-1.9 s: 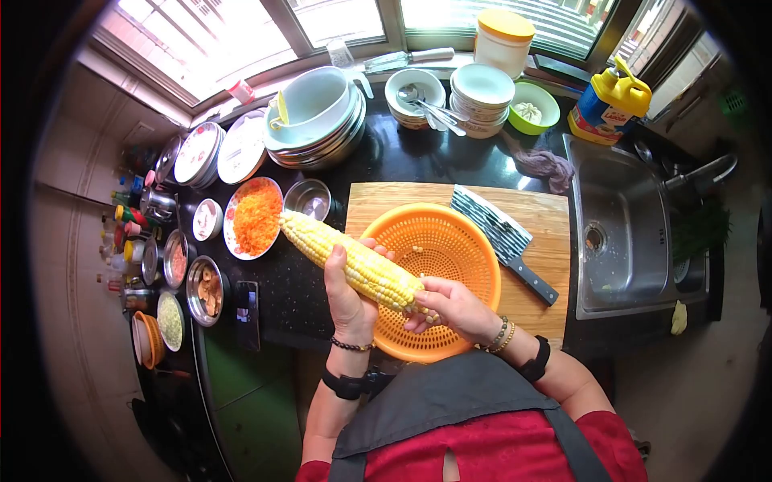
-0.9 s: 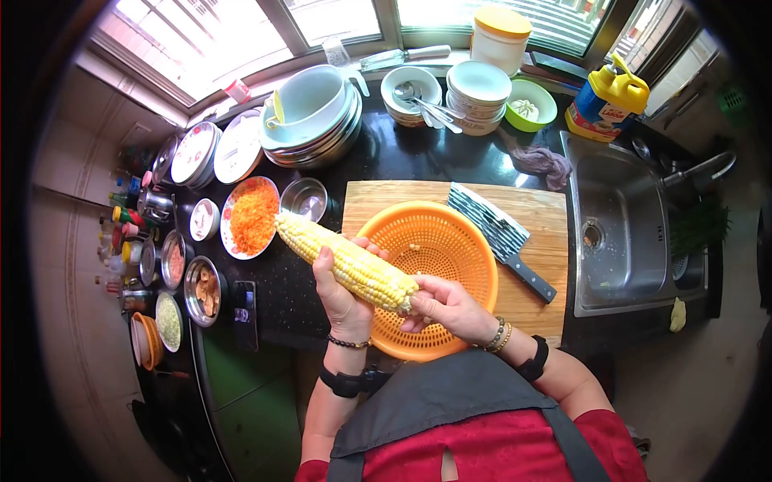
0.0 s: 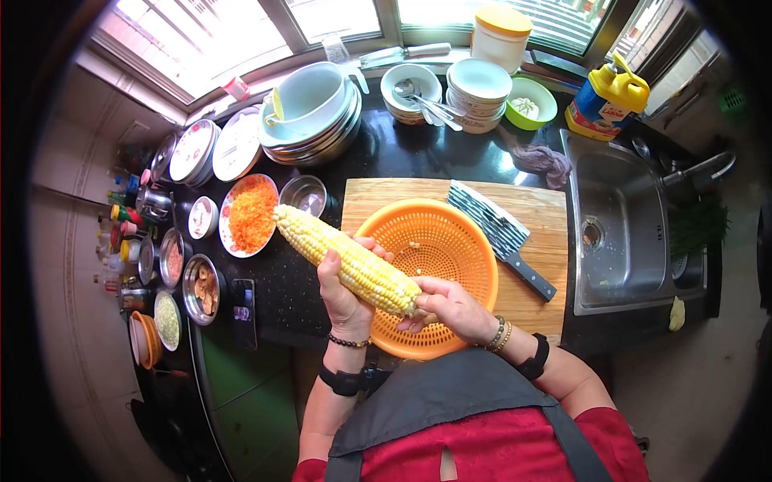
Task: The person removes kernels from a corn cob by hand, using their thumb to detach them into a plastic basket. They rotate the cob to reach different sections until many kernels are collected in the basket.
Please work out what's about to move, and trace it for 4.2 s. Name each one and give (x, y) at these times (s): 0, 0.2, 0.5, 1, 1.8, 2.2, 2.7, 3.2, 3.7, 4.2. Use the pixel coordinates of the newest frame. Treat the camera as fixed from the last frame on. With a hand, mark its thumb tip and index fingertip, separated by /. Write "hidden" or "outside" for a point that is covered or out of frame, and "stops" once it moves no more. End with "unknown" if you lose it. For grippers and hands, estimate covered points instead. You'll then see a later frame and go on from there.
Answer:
left hand: (330, 252)/(349, 236) (339, 248)/(353, 230) (342, 242)/(360, 238) (325, 242)/(354, 241) (323, 246)/(348, 239) (326, 248)/(352, 242) (325, 247)/(349, 241) (324, 247)/(348, 240) (323, 248)/(348, 239) (330, 247)/(355, 238)

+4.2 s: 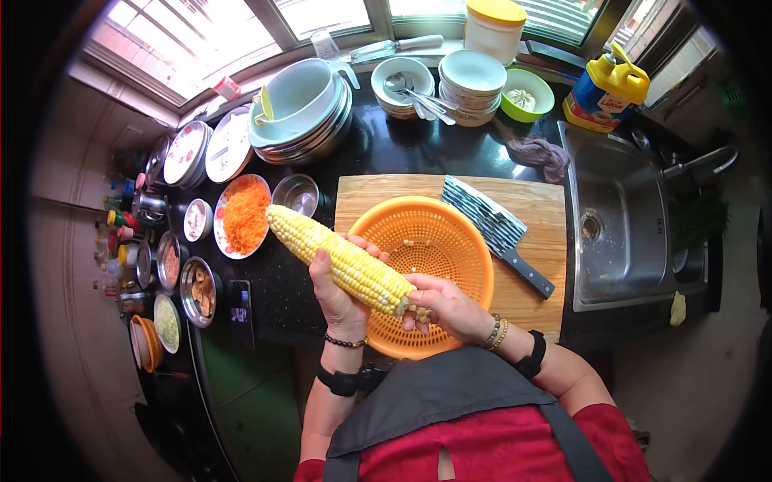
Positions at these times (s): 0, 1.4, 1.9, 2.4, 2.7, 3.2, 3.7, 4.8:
left hand: (319, 251)/(345, 239) (324, 250)/(346, 234) (327, 242)/(352, 238) (335, 249)/(345, 235) (329, 246)/(350, 239) (321, 250)/(337, 237) (319, 252)/(334, 237) (316, 254)/(338, 237)

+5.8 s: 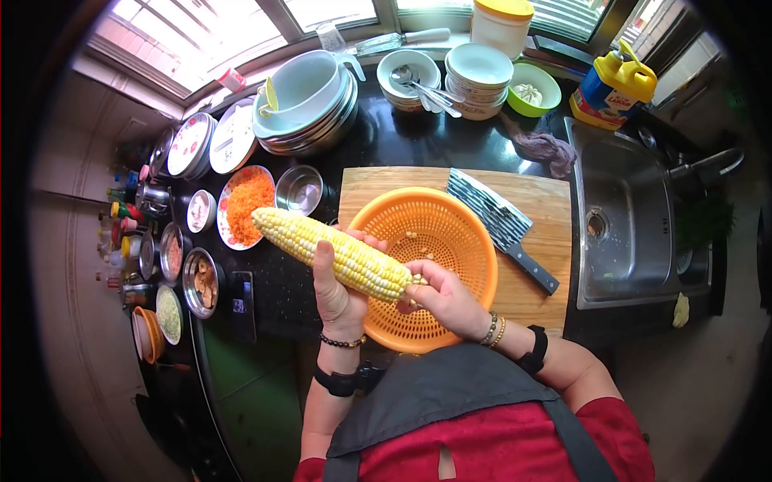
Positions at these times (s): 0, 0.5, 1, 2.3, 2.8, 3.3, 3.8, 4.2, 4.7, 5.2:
left hand: (320, 247)/(341, 225) (320, 247)/(350, 237) (320, 253)/(338, 239) (318, 250)/(340, 239) (318, 251)/(340, 240) (316, 254)/(341, 242) stops
right hand: (409, 282)/(398, 275) (408, 286)/(396, 279) (405, 291)/(396, 292) (409, 281)/(397, 290) (407, 286)/(400, 292) (415, 298)/(399, 294) (407, 284)/(399, 292) (411, 290)/(400, 294) (403, 295)/(401, 296) (404, 301)/(399, 298)

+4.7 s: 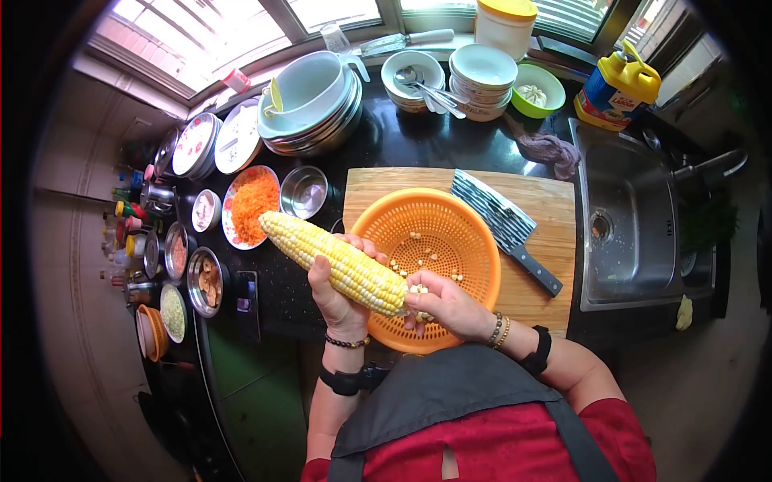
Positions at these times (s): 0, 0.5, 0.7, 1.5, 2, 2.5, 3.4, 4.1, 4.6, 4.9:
left hand: (319, 260)/(348, 243) (319, 260)/(348, 245) (318, 261)/(347, 246) (323, 258)/(354, 246) (320, 256)/(348, 245) (326, 256)/(350, 245) (326, 250)/(353, 244) (340, 247)/(358, 242) stops

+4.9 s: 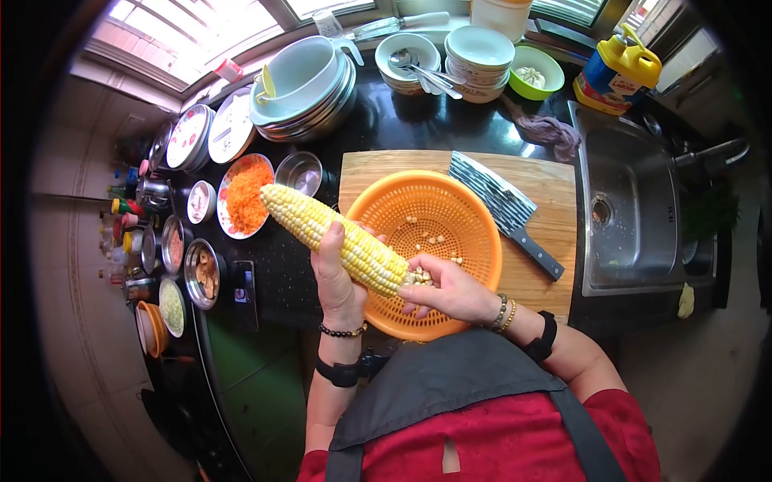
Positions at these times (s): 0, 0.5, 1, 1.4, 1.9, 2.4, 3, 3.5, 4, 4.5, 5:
left hand: (331, 225)/(352, 224) (331, 223)/(343, 223) (337, 221)/(348, 221) (333, 218)/(346, 219) (339, 215)/(344, 214) (327, 217)/(335, 215) (323, 217)/(330, 215) (325, 218)/(329, 216) (334, 216)/(340, 214) (331, 217)/(341, 210) (333, 218)/(345, 208)
right hand: (404, 290)/(401, 280) (402, 289)/(397, 278) (404, 290)/(401, 282) (403, 291)/(397, 278) (410, 292)/(400, 276) (404, 289)/(394, 268) (403, 280)/(393, 267) (400, 284)/(394, 266) (406, 283)/(402, 268) (402, 281)/(400, 264) (404, 281)/(403, 270)

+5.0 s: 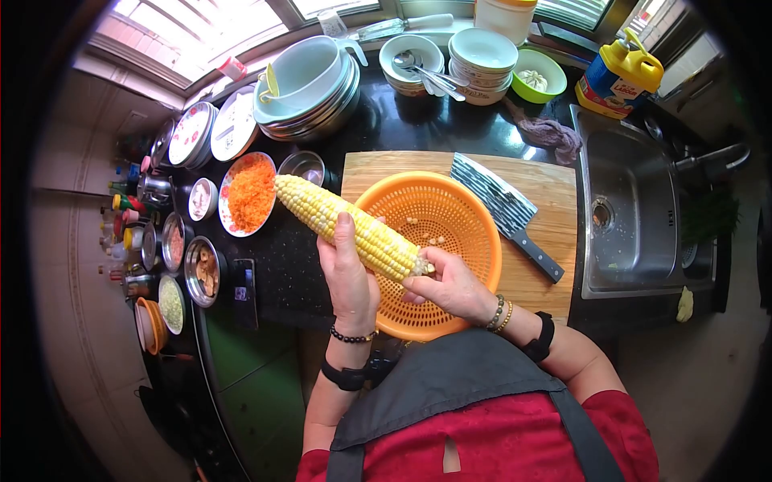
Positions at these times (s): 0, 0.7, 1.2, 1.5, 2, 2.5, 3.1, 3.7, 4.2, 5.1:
left hand: (336, 217)/(347, 207) (345, 217)/(339, 212) (349, 216)/(340, 211) (350, 216)/(343, 212) (342, 215)/(339, 213) (341, 216)/(336, 214) (330, 220)/(334, 211) (342, 226)/(339, 217) stops

